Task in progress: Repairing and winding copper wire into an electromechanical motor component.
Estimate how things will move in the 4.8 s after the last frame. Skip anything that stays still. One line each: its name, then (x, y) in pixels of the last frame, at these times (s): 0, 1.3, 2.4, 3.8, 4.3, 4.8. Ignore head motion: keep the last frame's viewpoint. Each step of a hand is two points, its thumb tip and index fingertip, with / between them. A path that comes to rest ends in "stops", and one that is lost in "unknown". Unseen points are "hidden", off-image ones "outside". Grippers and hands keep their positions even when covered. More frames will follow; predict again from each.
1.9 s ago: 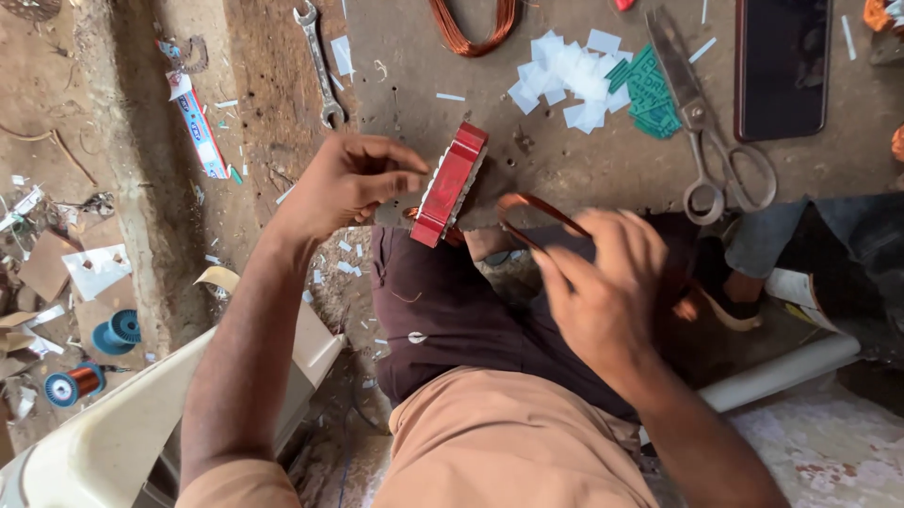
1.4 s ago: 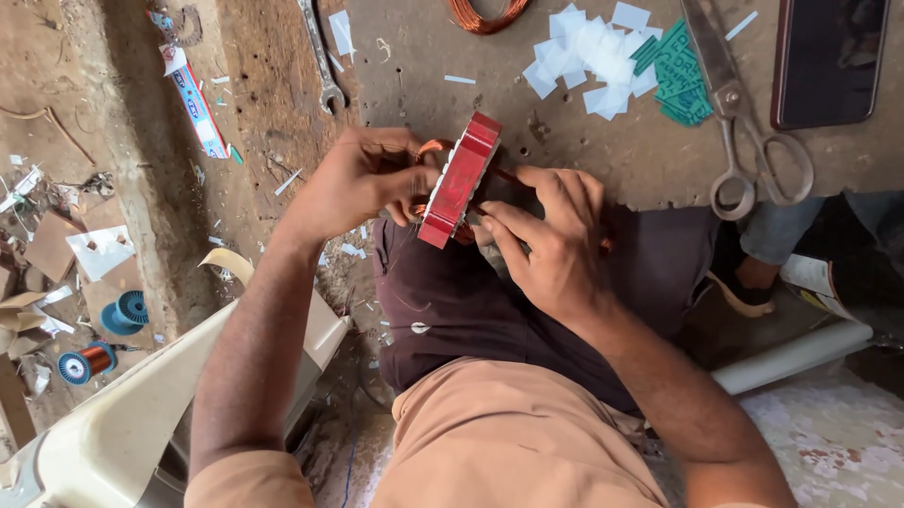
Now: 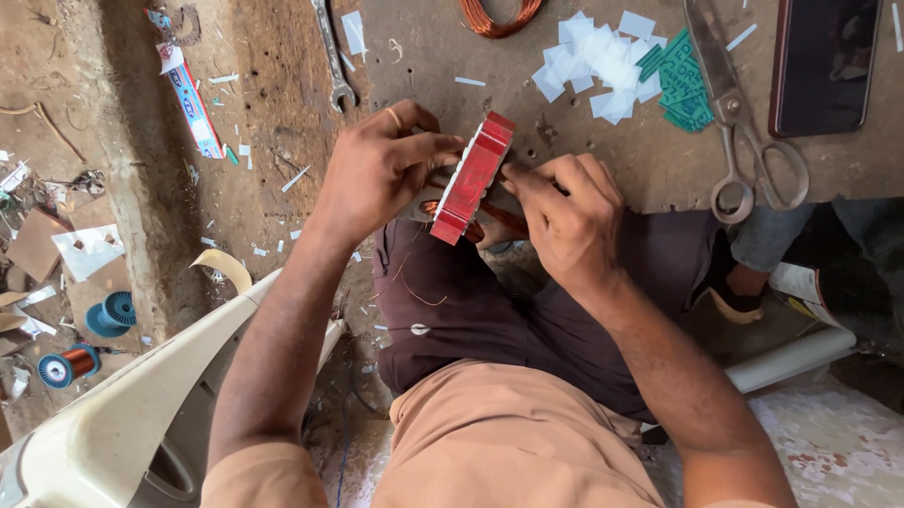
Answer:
copper wire coil bundle: (500, 213) (519, 207) (519, 207) (491, 211) (490, 212) (512, 205)
green insulation paper piece: hidden (622, 149) hidden (503, 179) hidden hidden
left hand: (432, 165)/(458, 147) (380, 184)/(349, 141) (529, 276)/(528, 250) (442, 156)/(446, 138) (440, 153)/(443, 135) (362, 117)/(376, 107)
right hand: (516, 185)/(508, 170) (628, 158)/(642, 143) (659, 165)/(669, 162) (507, 189)/(511, 169) (510, 192)/(502, 169) (664, 152)/(675, 132)

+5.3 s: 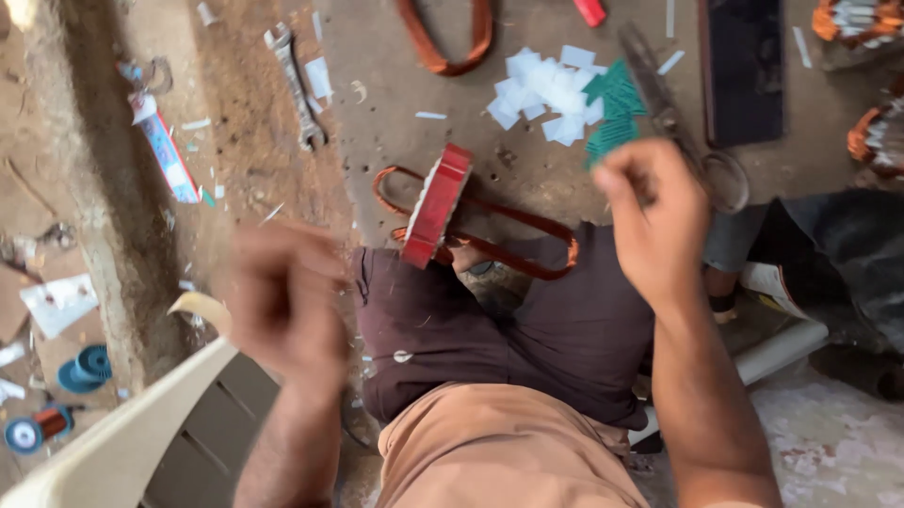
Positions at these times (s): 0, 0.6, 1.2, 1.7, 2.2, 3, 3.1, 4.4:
red motor stator core: (436, 206) (436, 206) (441, 205) (443, 202) (441, 203) (446, 204) (444, 204) (464, 176)
copper wire coil bundle: (487, 226) (487, 226) (476, 205) (477, 204) (481, 206) (534, 237) (540, 237) (580, 235)
green insulation paper piece: (596, 162) (516, 306) (466, 226) (460, 220) hidden hidden hidden hidden
left hand: (323, 240)/(317, 231) (495, 324)/(487, 299) (394, 219)/(410, 202) (399, 221)/(414, 201) (403, 221)/(414, 196) (421, 192)/(425, 174) (423, 195)/(430, 180) (682, 202)/(666, 192)
right hand: (599, 173)/(607, 170) (516, 315)/(524, 279) (469, 236)/(471, 218) (466, 233)/(471, 216) (470, 244)/(460, 220) (618, 250)/(612, 249) (639, 258)/(633, 260) (665, 249)/(658, 240)

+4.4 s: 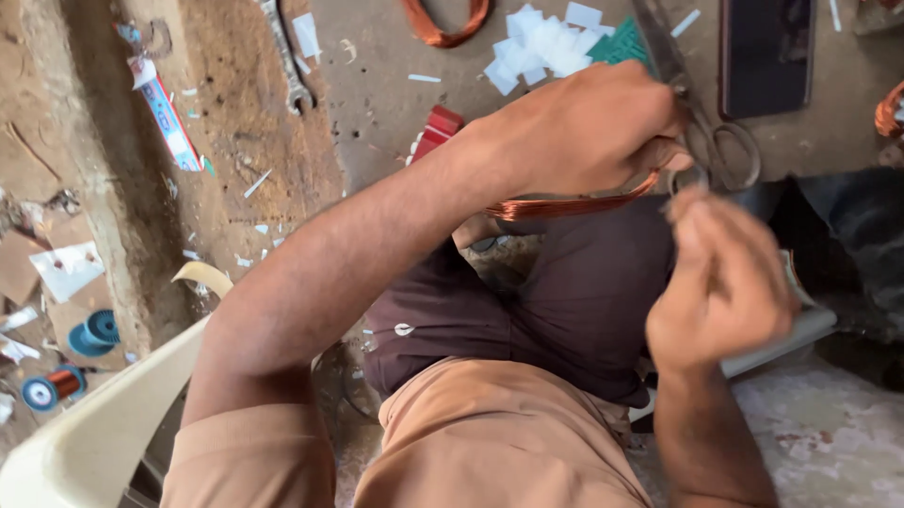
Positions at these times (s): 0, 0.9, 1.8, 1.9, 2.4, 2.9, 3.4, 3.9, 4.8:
red motor stator core: (436, 137) (436, 137) (436, 137) (436, 137) (429, 177) stops
copper wire coil bundle: (572, 203) (514, 206) (519, 166) (504, 175) (487, 173) (481, 172) (482, 165) (483, 163) (469, 158)
left hand: (674, 166)/(659, 155) (642, 114)/(619, 105) outside outside/(448, 9) (410, 190)/(438, 170) (407, 185)/(423, 180) (408, 179)/(419, 175) (410, 184)/(414, 178) (407, 170)/(415, 159)
right hand: (653, 218)/(645, 207) (557, 210)/(534, 193) (491, 190)/(482, 182) (478, 203)/(470, 196) (457, 210)/(453, 192) (454, 212)/(451, 201) (453, 212)/(451, 199) (454, 214)/(453, 201) (462, 211)/(458, 197)

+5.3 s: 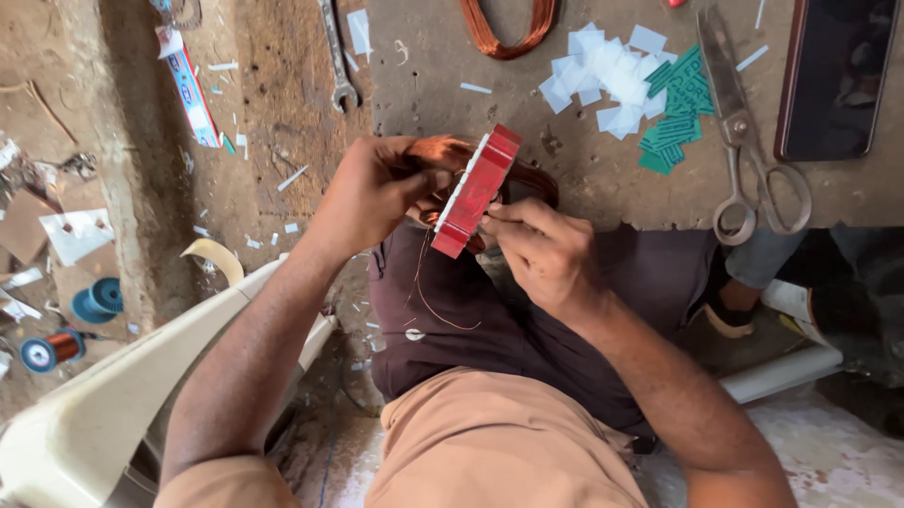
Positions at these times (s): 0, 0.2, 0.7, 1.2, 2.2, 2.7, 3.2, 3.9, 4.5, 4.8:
copper wire coil bundle: (455, 158) (454, 156) (456, 156) (510, 185) (505, 197) (504, 198) (516, 220) (507, 216) stops
left hand: (445, 180)/(454, 169) (447, 182)/(453, 166) (444, 179)/(455, 170) (448, 177)/(440, 145) (450, 180)/(477, 169) (432, 176)/(477, 164) (453, 176)/(471, 167) (455, 171)/(467, 160) (444, 167)/(463, 155) (461, 158)/(486, 123)
right hand: (494, 229)/(491, 224) (487, 235)/(485, 232) (497, 245)/(494, 209) (542, 222)/(568, 152) (522, 196)/(511, 183) (522, 198)/(520, 178) (545, 217)/(544, 197) (528, 195)/(516, 176) (526, 191)/(518, 176) (526, 193)/(520, 182)

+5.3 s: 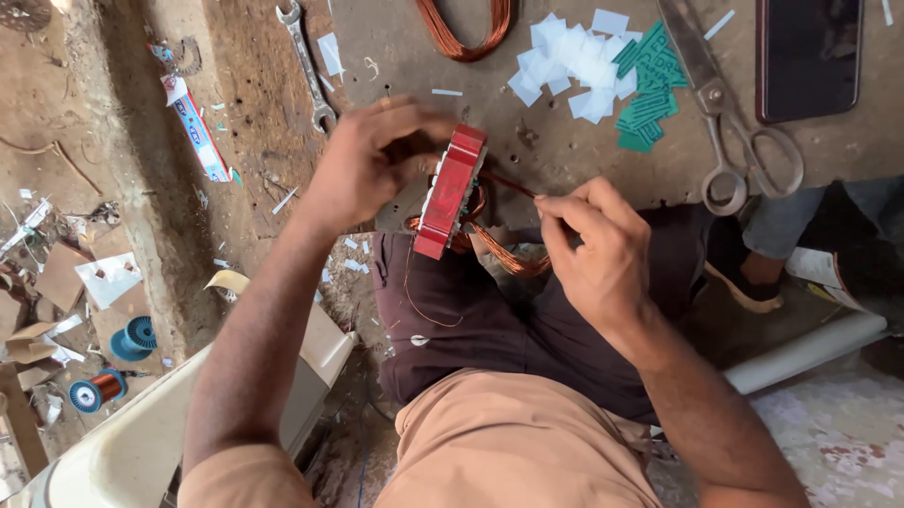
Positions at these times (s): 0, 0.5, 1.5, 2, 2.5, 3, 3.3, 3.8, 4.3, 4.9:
red motor stator core: (449, 190) (449, 193) (446, 194) (413, 210) (423, 216) (446, 206) (452, 196) (448, 197) stops
copper wire coil bundle: (506, 223) (482, 197) (516, 230) (498, 201) (481, 167) (476, 211) (484, 193) (476, 196) (473, 193) (472, 186)
left hand: (434, 165)/(456, 131) (426, 182)/(432, 168) (473, 187)/(488, 134) (453, 181)/(438, 132) (449, 181)/(430, 126) (463, 191)/(486, 148) (468, 175)/(483, 129) (426, 187)/(408, 187) (450, 203)/(455, 198) (422, 199)/(426, 197)
right hand: (543, 211)/(544, 198) (475, 240)/(471, 217) (566, 258)/(551, 250) (583, 258)/(557, 235) (550, 183)/(524, 133) (487, 255)/(476, 250) (478, 232)/(475, 215) (478, 238)/(473, 224) (474, 222)/(464, 210) (469, 217)/(468, 204)

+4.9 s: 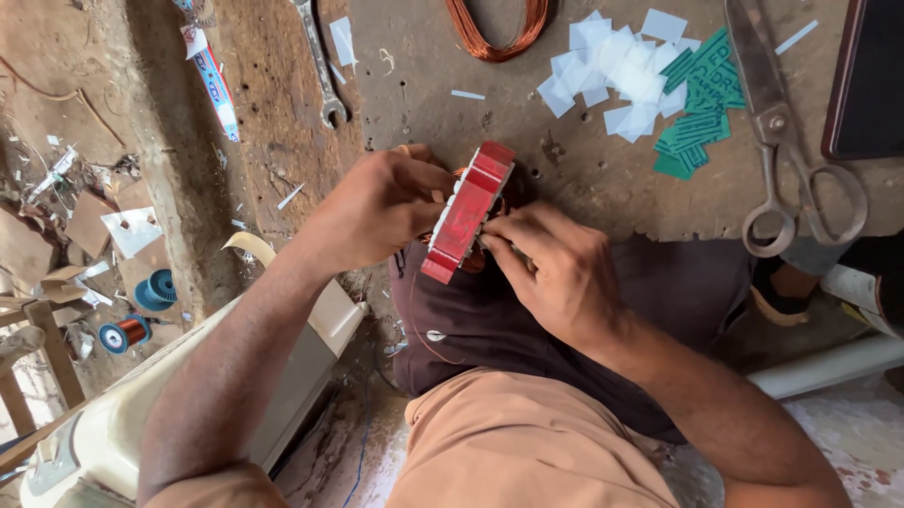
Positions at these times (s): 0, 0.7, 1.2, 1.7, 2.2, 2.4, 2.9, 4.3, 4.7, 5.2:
copper wire coil bundle: (500, 205) (499, 204) (495, 205) (444, 188) (441, 188) (439, 187) (454, 184) (473, 204) stops
white insulation paper piece: hidden hidden hidden hidden hidden hidden hidden (537, 316) (529, 342) (483, 235)
left hand: (444, 214)/(448, 210) (448, 220)/(464, 209) (446, 217)/(460, 203) (434, 217)/(445, 204) (436, 212)/(447, 201) (453, 212)/(449, 198) (445, 202)/(487, 157) (511, 326)/(514, 299) (515, 348)/(516, 339) (345, 191)/(349, 188)
right hand: (493, 241)/(494, 227) (491, 243)/(491, 230) (491, 244)/(490, 226) (488, 246)/(489, 224) (484, 246)/(490, 221) (487, 248)/(482, 227) (489, 246)/(488, 240) (546, 327)/(547, 300) (537, 350)/(546, 333) (500, 246)/(502, 228)

